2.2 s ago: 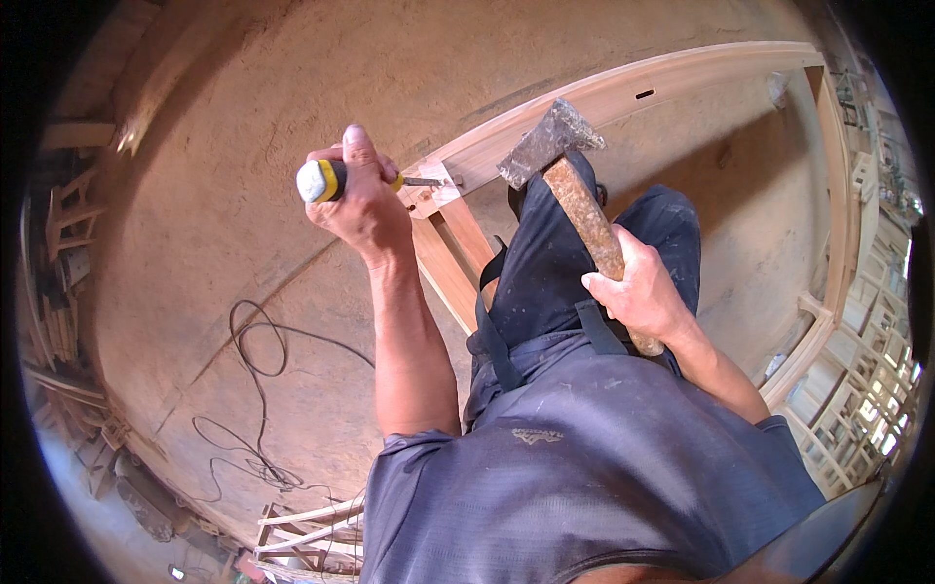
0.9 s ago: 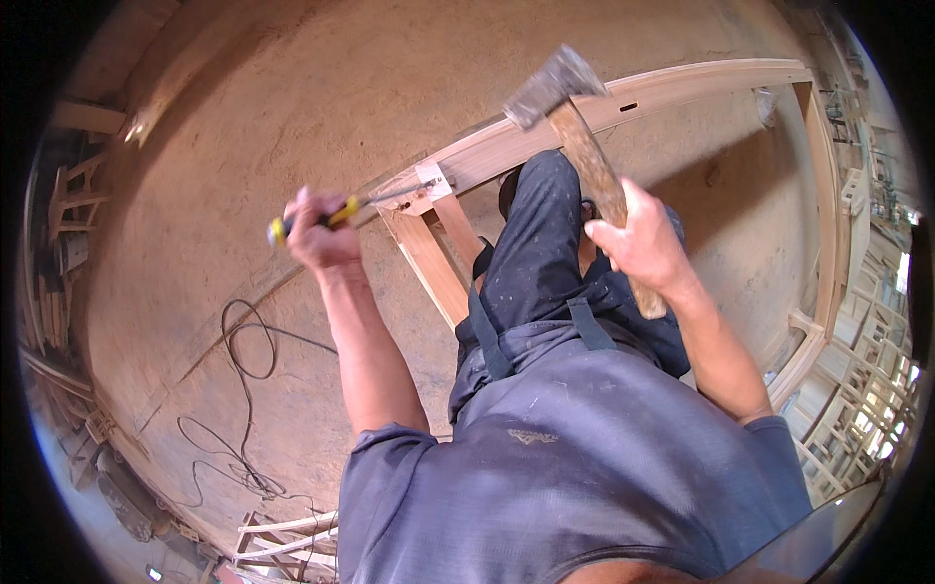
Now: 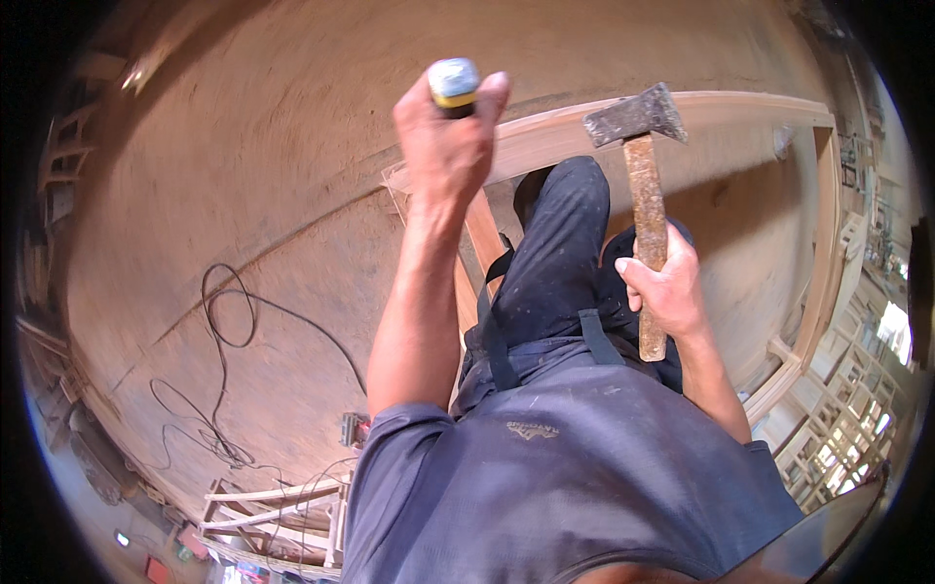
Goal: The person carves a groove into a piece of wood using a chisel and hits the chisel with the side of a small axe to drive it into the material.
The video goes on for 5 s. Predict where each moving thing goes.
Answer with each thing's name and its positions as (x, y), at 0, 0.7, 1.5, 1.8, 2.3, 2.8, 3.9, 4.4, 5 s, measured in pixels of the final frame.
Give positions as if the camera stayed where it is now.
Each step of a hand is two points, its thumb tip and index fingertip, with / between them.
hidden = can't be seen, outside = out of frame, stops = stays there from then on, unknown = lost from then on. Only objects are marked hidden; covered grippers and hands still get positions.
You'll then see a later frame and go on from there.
chisel with black and yellow handle: (454, 96) (547, 106) (530, 120) (519, 123) (415, 115) (351, 137) (438, 166) (451, 145) (464, 142)
small axe with wooden handle: (644, 197) (742, 183) (650, 139) (629, 135) (659, 251) (637, 234) (786, 162) (883, 295) hidden
left hand: (500, 79)/(484, 98) (571, 101)/(568, 88) (538, 111)/(530, 108) (536, 115)/(522, 117) (470, 107)/(458, 112) (310, 117)/(319, 126) (487, 159)/(469, 156) (486, 146)/(478, 148) (499, 146)/(487, 149)
right hand: (624, 262)/(629, 242) (699, 221)/(714, 217) (653, 214)/(667, 193) (635, 220)/(649, 193) (640, 293)/(645, 281) (626, 279)/(628, 260) (670, 205)/(687, 187) (884, 234)/(881, 237) (878, 314)/(879, 308)

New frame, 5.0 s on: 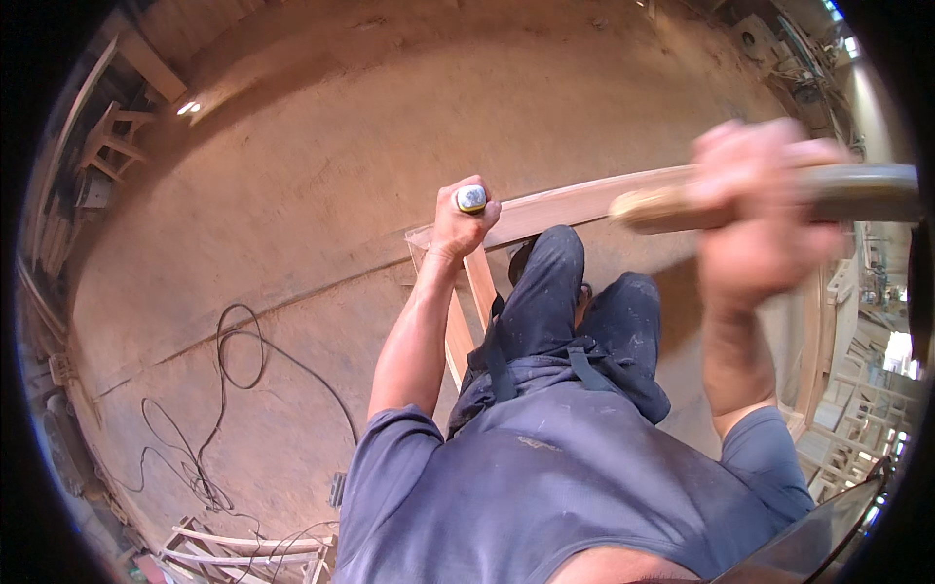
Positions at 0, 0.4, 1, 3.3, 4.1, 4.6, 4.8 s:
chisel with black and yellow handle: (470, 201) (444, 194) (415, 194) (479, 199) (357, 257) (419, 188) (421, 191)
small axe with wooden handle: (804, 194) (586, 246) (577, 275) (599, 141) (606, 284) stops
left hand: (494, 206)/(486, 208) (469, 192)/(460, 197) (412, 179)/(404, 192) (501, 202)/(496, 199) (333, 237)/(328, 247) (415, 171)/(404, 173) (415, 170)/(407, 178)
right hand: (680, 168)/(686, 169) (593, 294)/(599, 273) (578, 313)/(579, 305) (612, 233)/(614, 222) (600, 322)/(605, 312) stops

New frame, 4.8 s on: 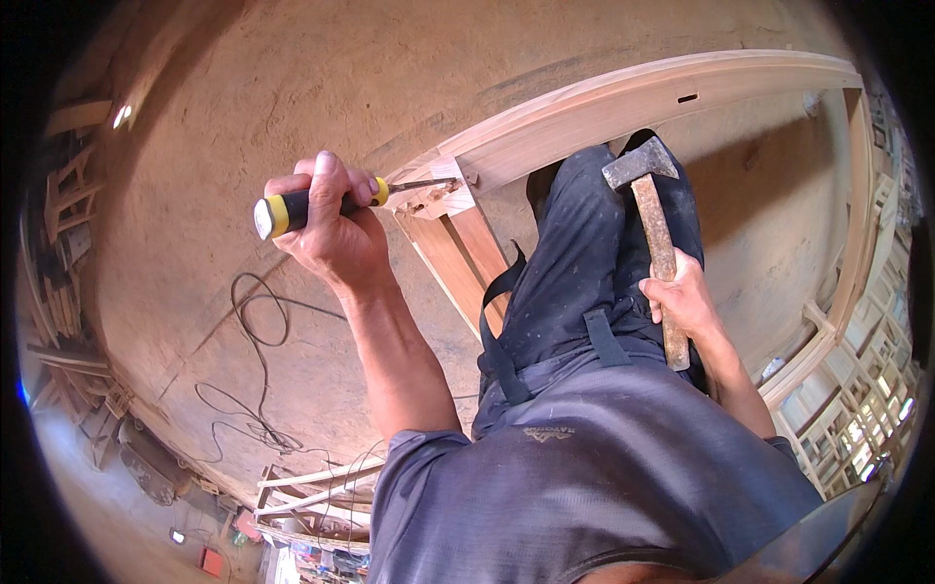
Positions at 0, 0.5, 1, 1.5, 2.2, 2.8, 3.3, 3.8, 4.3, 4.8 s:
chisel with black and yellow handle: (348, 197) (353, 205) (365, 168) (404, 178) (415, 194) (230, 303) (344, 223) (361, 219) (342, 202) (404, 167)
small axe with wooden handle: (656, 234) (656, 233) (698, 150) (825, 210) (557, 162) (661, 230) (666, 214) (647, 216) (642, 223) (512, 150)
left hand: (327, 165)/(318, 187) (334, 172)/(330, 202) (412, 128)/(396, 152) (465, 149)/(438, 174) (475, 161)/(454, 182) (202, 294)/(168, 289) (315, 178)/(309, 187) (328, 194)/(328, 196) (308, 153)/(327, 179) (460, 134)/(419, 121)
right hand: (645, 284)/(654, 275) (645, 283)/(655, 277) (657, 236)/(671, 237) (689, 274)/(730, 250) (644, 296)/(669, 274) (629, 292)/(646, 288) (638, 270)/(653, 263) (624, 273)/(640, 266) (627, 285)/(630, 262) (635, 230)/(644, 216)

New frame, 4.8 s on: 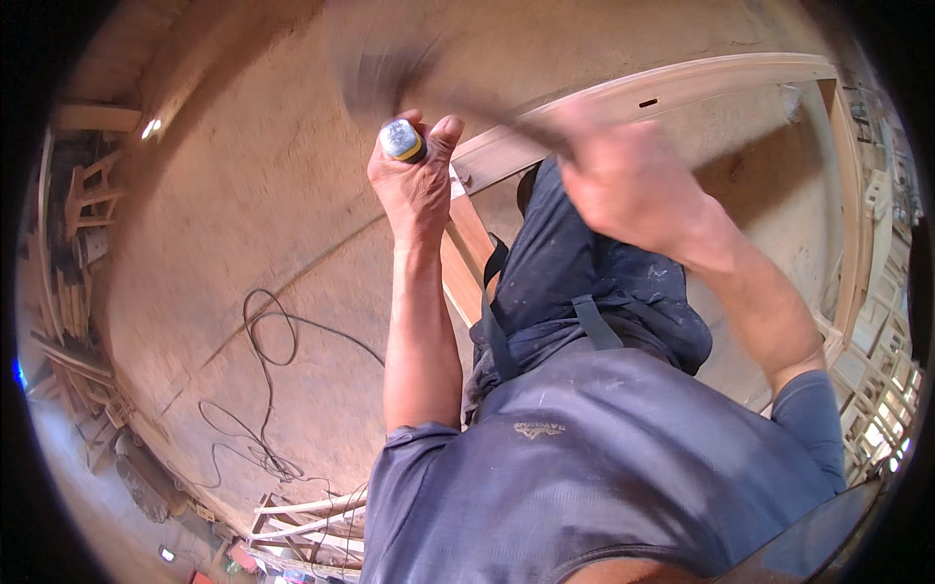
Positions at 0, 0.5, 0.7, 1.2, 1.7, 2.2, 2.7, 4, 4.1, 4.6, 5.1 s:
chisel with black and yellow handle: (408, 146) (404, 177) (372, 209) (359, 186) (412, 194) (442, 259) (428, 307) (452, 258) (449, 258) (381, 246) (405, 166)
small axe with wooden handle: (475, 109) (481, 148) (586, 190) (628, 243) (608, 244) (588, 209) (531, 244) (613, 186) (602, 164) (613, 183) (605, 184)
wooden rail with tenon end: (472, 234) (472, 234) (472, 234) (472, 234) (472, 234) (467, 241) (464, 298) (487, 262) (484, 259) (488, 226) (488, 226)
left hand: (448, 119)/(420, 116) (434, 153)/(426, 162) (356, 174)/(362, 187) (346, 157)/(342, 171) (433, 185)/(425, 196) (469, 249)/(457, 245) (454, 292)/(439, 289) (477, 244)/(465, 254) (476, 244)/(463, 255) (360, 219)/(375, 233) (394, 126)/(397, 141)
right hand: (572, 159)/(576, 147) (571, 196)/(570, 171) (612, 250)/(618, 230) (632, 293)/(635, 278) (619, 299)/(627, 283) (607, 256)/(606, 246) (570, 252)/(558, 248) (626, 223)/(618, 210) (615, 205)/(607, 191) (606, 240)/(604, 215) (602, 245)/(602, 221)

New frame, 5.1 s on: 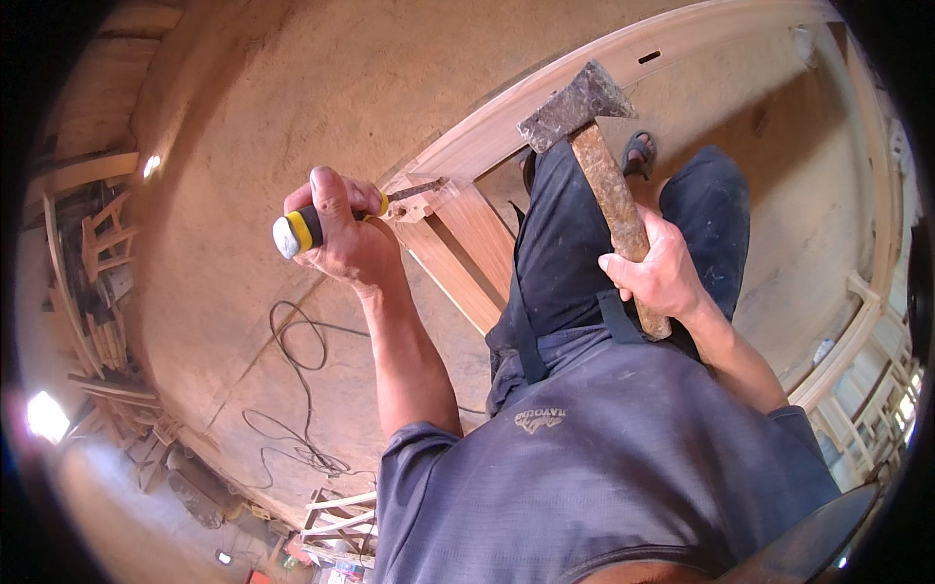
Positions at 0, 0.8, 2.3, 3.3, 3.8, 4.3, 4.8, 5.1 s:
chisel with black and yellow handle: (351, 213) (399, 182) (402, 243) (363, 208) (418, 165) (342, 218) (422, 171) (422, 181)
small axe with wooden handle: (605, 180) (591, 113) (560, 147) (611, 198) (480, 156) (777, 109) (723, 103) (465, 160)
left hand: (326, 172)/(336, 187) (432, 141)/(413, 153) (461, 249)/(427, 237) (367, 177)/(368, 182) (453, 139)/(439, 151) (338, 181)/(337, 211) (453, 143)/(438, 168) (454, 144)/(443, 155)
right hand: (606, 258)/(606, 224) (621, 232)/(625, 182) (625, 230)/(633, 201) (630, 265)/(637, 241) (606, 211)/(607, 176) (652, 195)/(677, 179) (641, 178)/(649, 151) (561, 189)/(569, 158)

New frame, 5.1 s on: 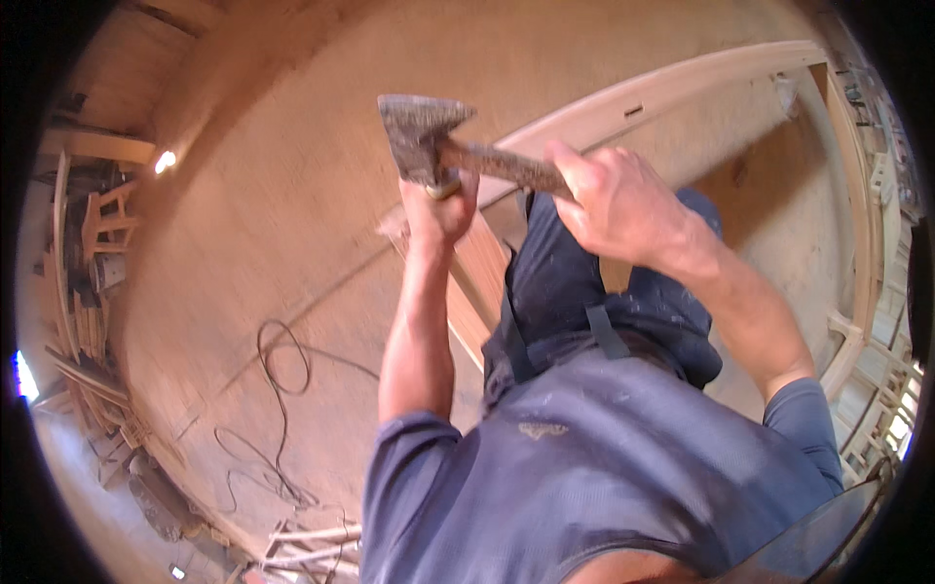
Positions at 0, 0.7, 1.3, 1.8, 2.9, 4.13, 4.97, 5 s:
chisel with black and yellow handle: (441, 185) (358, 167) (389, 207) (421, 176) (362, 198) (395, 244) (402, 206) (403, 211)
small axe with wooden handle: (485, 159) (608, 217) (603, 211) (694, 132) (568, 185) (430, 329) (412, 185) (432, 212)
left hand: (471, 159)/(461, 166) (399, 154)/(372, 130) (383, 179)/(380, 197) (457, 153)/(449, 169) (359, 170)/(353, 178) (355, 232)/(369, 250) (440, 178)/(431, 195) (441, 179)/(432, 191)
right hand: (554, 187)/(561, 162) (595, 261)/(602, 253) (593, 254)/(599, 245) (609, 191)/(625, 194) (577, 242)/(584, 220) (481, 322)/(487, 298) (512, 234)/(505, 211) (520, 227)/(513, 208)

